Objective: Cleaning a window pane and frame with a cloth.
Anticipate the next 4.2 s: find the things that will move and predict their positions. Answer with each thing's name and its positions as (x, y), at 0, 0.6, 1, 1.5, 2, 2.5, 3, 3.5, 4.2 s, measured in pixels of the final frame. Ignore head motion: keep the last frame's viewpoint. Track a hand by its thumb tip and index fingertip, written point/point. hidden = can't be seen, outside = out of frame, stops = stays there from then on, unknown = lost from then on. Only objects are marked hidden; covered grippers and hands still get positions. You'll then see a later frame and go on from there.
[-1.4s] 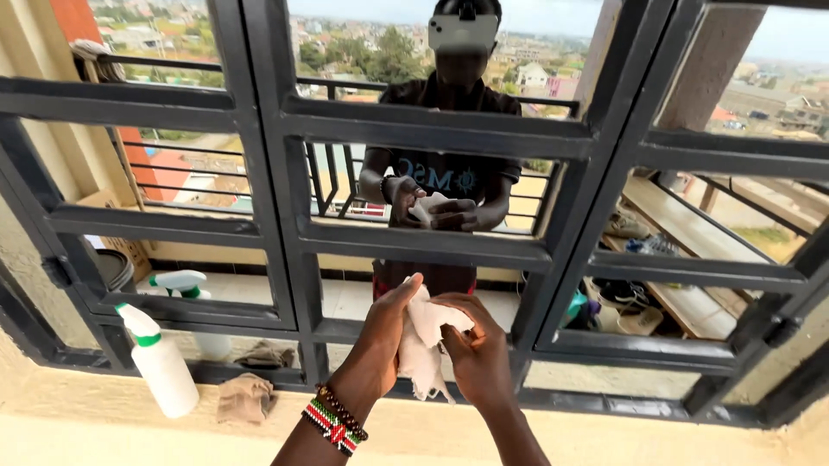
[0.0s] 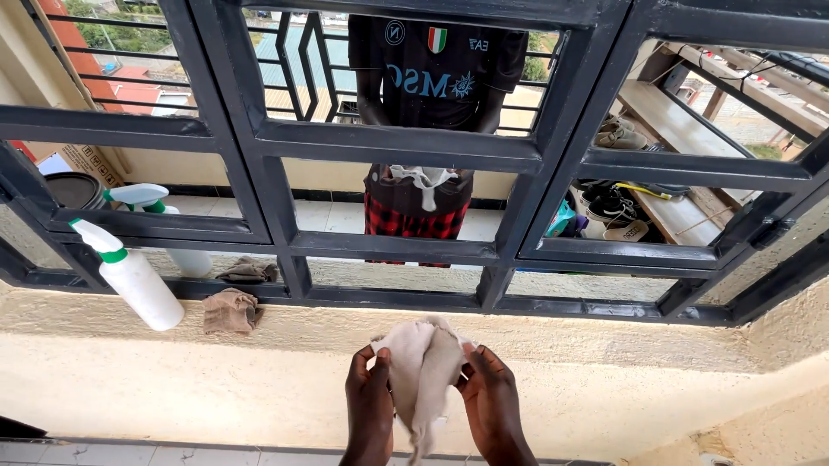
white cleaning cloth: (422, 373) (443, 374) (440, 383) (422, 392) (423, 363) (411, 360) (422, 371) (401, 388) (402, 407)
left hand: (382, 351)/(390, 352) (448, 381)/(431, 341) (390, 364)/(405, 356) (381, 338)/(396, 350) (368, 350)/(369, 345) (404, 373)/(425, 378) (382, 371)/(406, 363) (371, 361)/(394, 371) (355, 362)/(375, 378)
right hand: (472, 345)/(459, 348) (459, 355)/(443, 358) (508, 351)/(492, 346) (469, 356)/(475, 339) (490, 334)/(475, 337) (421, 365)/(414, 351) (404, 385)/(395, 363) (430, 393)/(437, 340) (455, 380)/(437, 377)

